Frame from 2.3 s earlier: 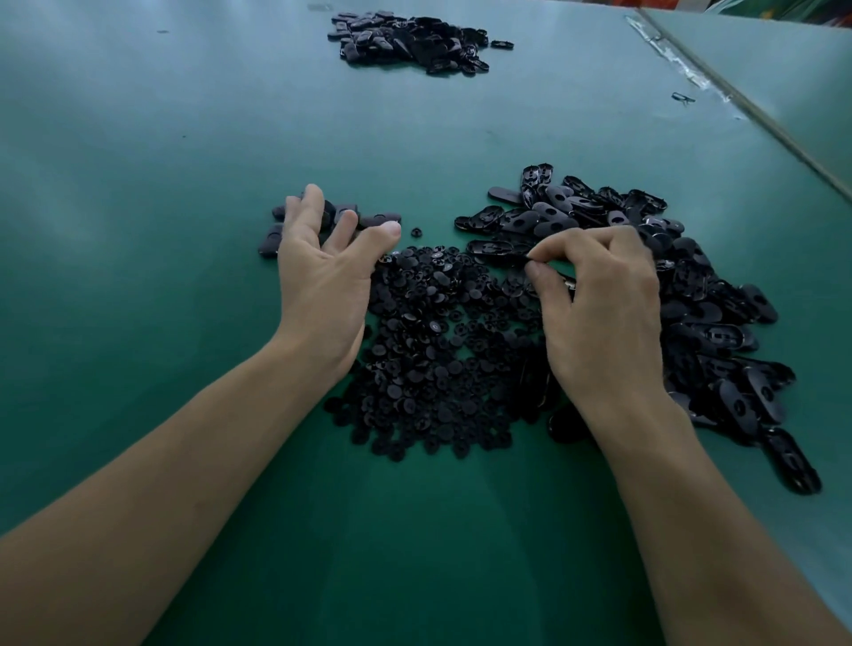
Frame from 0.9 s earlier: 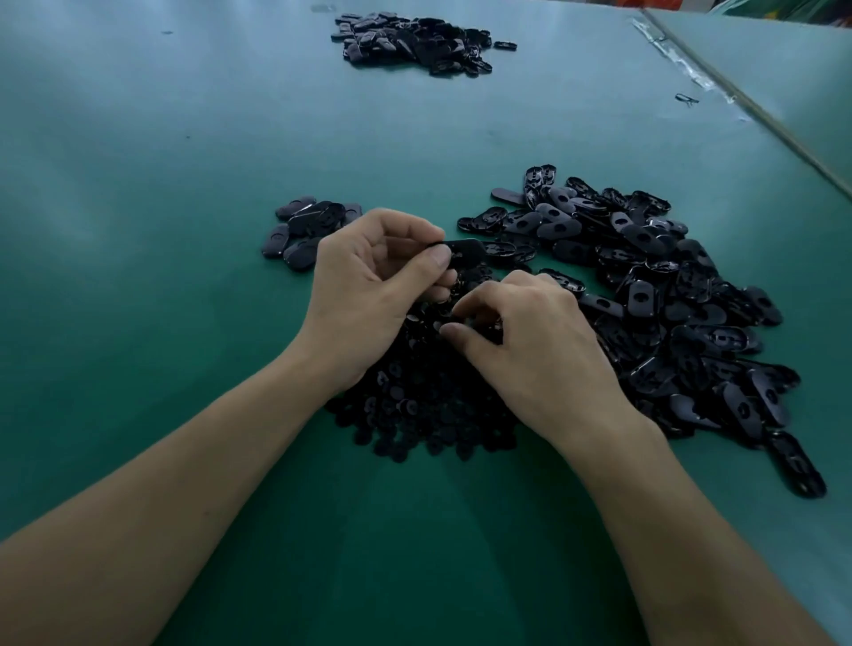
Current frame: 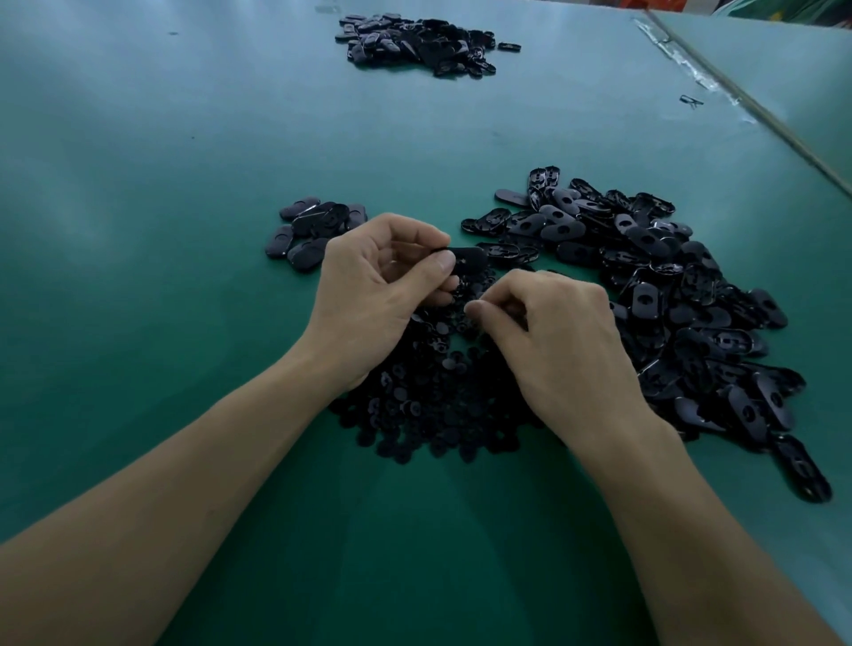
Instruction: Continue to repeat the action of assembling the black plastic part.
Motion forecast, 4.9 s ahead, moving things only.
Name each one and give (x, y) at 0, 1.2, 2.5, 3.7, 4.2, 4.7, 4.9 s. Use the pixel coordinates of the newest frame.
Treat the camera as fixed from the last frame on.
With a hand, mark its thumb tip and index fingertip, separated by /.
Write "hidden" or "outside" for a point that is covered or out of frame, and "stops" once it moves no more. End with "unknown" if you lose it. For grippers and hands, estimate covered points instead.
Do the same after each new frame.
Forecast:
black oval plastic shell: (462, 261) (468, 274) (474, 273) (467, 274) (471, 282) (468, 278) (427, 241)
left hand: (445, 261)/(445, 251) (465, 285)/(465, 269) (468, 288)/(468, 264) (469, 288)/(464, 261) (474, 298)/(478, 273) (463, 284)/(462, 264) (417, 248)/(427, 236)
right hand: (470, 299)/(479, 308) (478, 280)/(479, 277) (481, 274)/(503, 275) (484, 281)/(477, 257) (484, 289)/(486, 284) (499, 267)/(486, 256) (557, 280)/(553, 242)

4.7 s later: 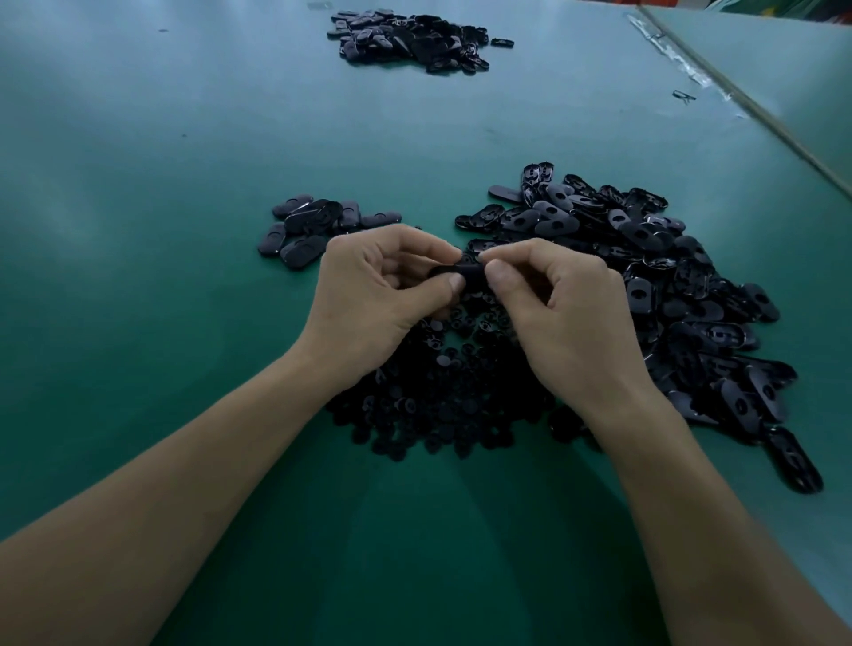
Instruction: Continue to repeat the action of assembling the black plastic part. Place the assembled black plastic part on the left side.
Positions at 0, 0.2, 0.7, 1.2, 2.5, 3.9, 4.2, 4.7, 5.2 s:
black oval plastic shell: (462, 274) (420, 238) hidden hidden hidden hidden hidden hidden hidden
black oval plastic shell: hidden hidden hidden hidden (472, 259) (449, 233) (447, 250) (444, 254) (458, 264)
small round black plastic button: hidden hidden hidden hidden hidden (449, 310) (466, 290) (464, 270) hidden
left hand: (456, 281)/(455, 261) (410, 246)/(420, 233) (378, 229)/(327, 206) (405, 236)/(394, 203) (456, 256)/(456, 235) (430, 246)/(448, 215) (430, 247)/(442, 234) (434, 250)/(441, 231) (452, 273)/(459, 250)
right hand: (492, 264)/(479, 253) (550, 276)/(547, 238) (559, 280)/(544, 265) (534, 277)/(543, 280) (476, 271)/(467, 251) (456, 308)/(451, 299) (464, 294)/(457, 265) (473, 273)/(465, 259) (481, 270)/(467, 247)

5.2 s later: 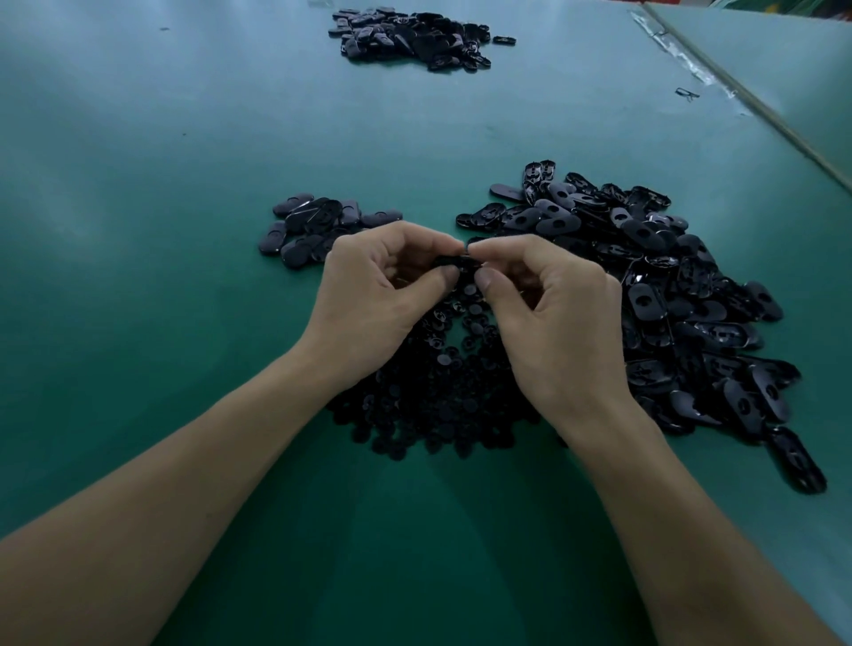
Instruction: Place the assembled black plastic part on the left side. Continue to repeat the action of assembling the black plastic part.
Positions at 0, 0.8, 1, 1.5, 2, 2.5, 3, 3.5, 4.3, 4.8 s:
black oval plastic shell: (459, 264) (460, 268) (464, 272) (460, 262) (459, 270) (461, 271) (458, 276) (396, 213) (332, 237) (291, 252)
left hand: (454, 273)/(461, 249) (462, 281)/(471, 256) (464, 285)/(474, 260) (462, 276)/(464, 253) (458, 280)/(464, 255) (466, 286)/(469, 258) (462, 285)/(462, 263) (404, 233)/(397, 201) (382, 232)/(311, 195) (410, 238)/(395, 197)
right hand: (483, 270)/(469, 247) (474, 278)/(465, 269) (476, 275)/(479, 268) (476, 270)/(480, 265) (476, 279)/(473, 256) (474, 280)/(474, 272) (473, 283)/(468, 270) (561, 275)/(583, 226) (558, 277)/(563, 243) (553, 276)/(548, 262)

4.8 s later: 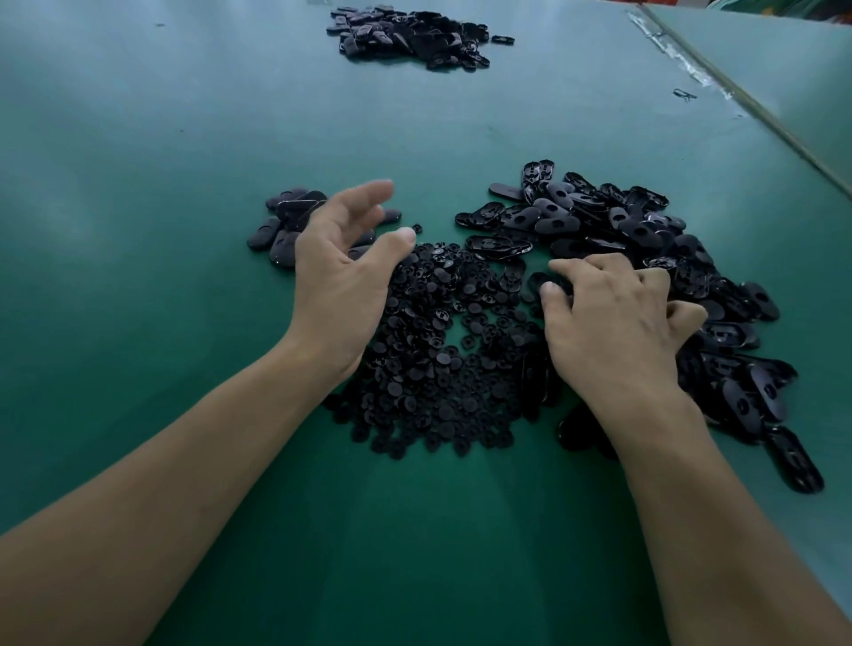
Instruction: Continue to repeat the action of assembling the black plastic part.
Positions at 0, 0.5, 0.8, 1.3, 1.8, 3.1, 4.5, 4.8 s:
black oval plastic shell: hidden hidden (559, 283) (479, 264) (465, 260) (445, 236) stops
small round black plastic button: hidden hidden hidden hidden hidden (461, 303) (477, 285) (483, 280)
left hand: (410, 234)/(394, 193) (424, 244)/(432, 237) (430, 247)/(438, 242) (456, 230)/(458, 233) (453, 244)/(459, 230) (428, 244)/(447, 217) (430, 250)/(441, 225) (430, 249)/(440, 226)
right hand: (553, 274)/(547, 259) (554, 276)/(549, 249) (559, 281)/(541, 257) (485, 261)/(485, 253) (469, 267)/(474, 234) (462, 307)/(459, 288) (473, 279)/(477, 293) (486, 279)/(474, 258)

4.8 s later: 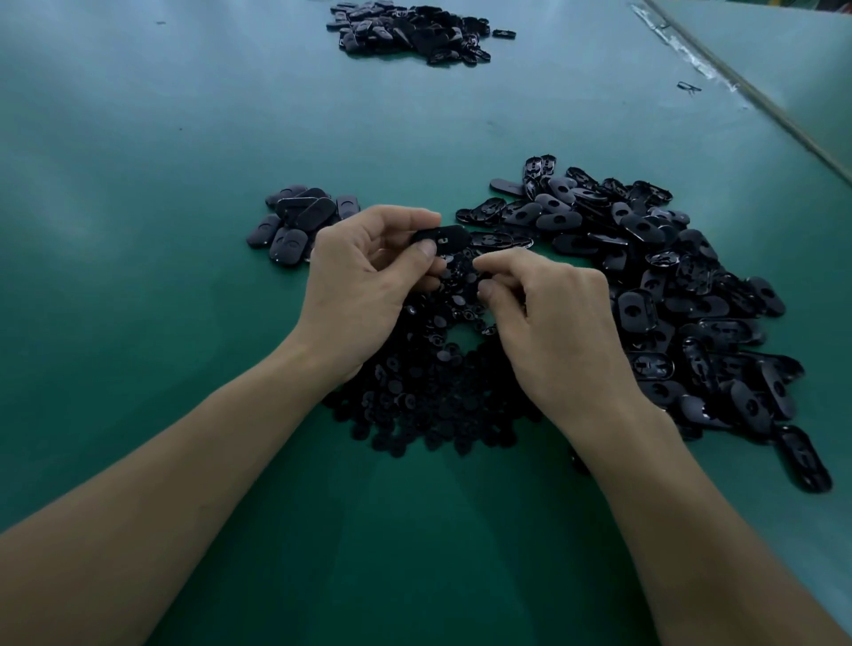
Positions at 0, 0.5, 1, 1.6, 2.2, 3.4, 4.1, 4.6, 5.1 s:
black oval plastic shell: (442, 240) (443, 244) (462, 257) (463, 261) (459, 262) (456, 265) (461, 263) stops
left hand: (428, 246)/(438, 224) (431, 248)/(441, 225) (456, 271)/(464, 252) (456, 270)/(462, 251) (462, 273)/(470, 252) (468, 282)/(476, 252) (460, 271)/(466, 248) (463, 276)/(466, 251) (466, 281)/(467, 258)
right hand: (485, 276)/(473, 255) (480, 276)/(470, 267) (488, 256)/(478, 237) (487, 261)/(475, 251) (473, 268)/(469, 252) (481, 269)/(471, 260) (471, 277)/(469, 245) (475, 274)/(477, 256) (477, 273)/(480, 264)

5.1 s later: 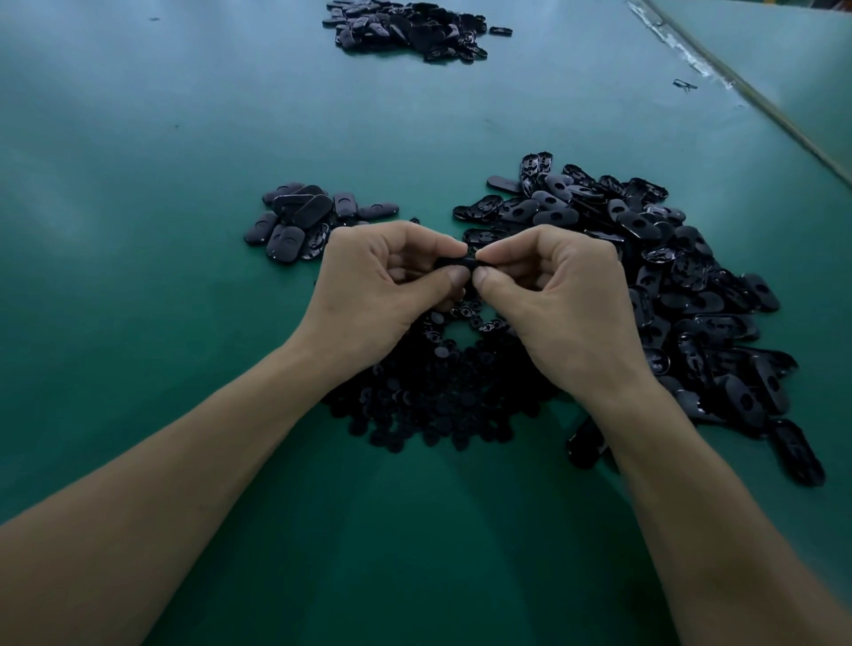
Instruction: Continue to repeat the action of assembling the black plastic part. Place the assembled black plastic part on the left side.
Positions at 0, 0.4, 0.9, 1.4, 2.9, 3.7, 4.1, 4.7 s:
black oval plastic shell: (461, 262) (455, 262) (329, 200) hidden (288, 198) stops
black oval plastic shell: hidden hidden hidden hidden (474, 250) (448, 235) (441, 237) (443, 241)
small round black plastic button: hidden hidden hidden hidden hidden (462, 299) (469, 275) (482, 257)
left hand: (463, 277)/(465, 254) (452, 270)/(453, 249) (372, 206)/(338, 185) (380, 216)/(303, 184) (463, 257)/(474, 235) (437, 240)/(449, 212) (435, 244)/(439, 216) (435, 248)/(439, 224)
right hand: (474, 269)/(477, 260) (482, 259)/(473, 248) (554, 274)/(550, 274) (568, 277)/(560, 261) (476, 250)/(491, 245) (464, 295)/(465, 291) (481, 270)/(469, 266) (491, 253)/(476, 230)

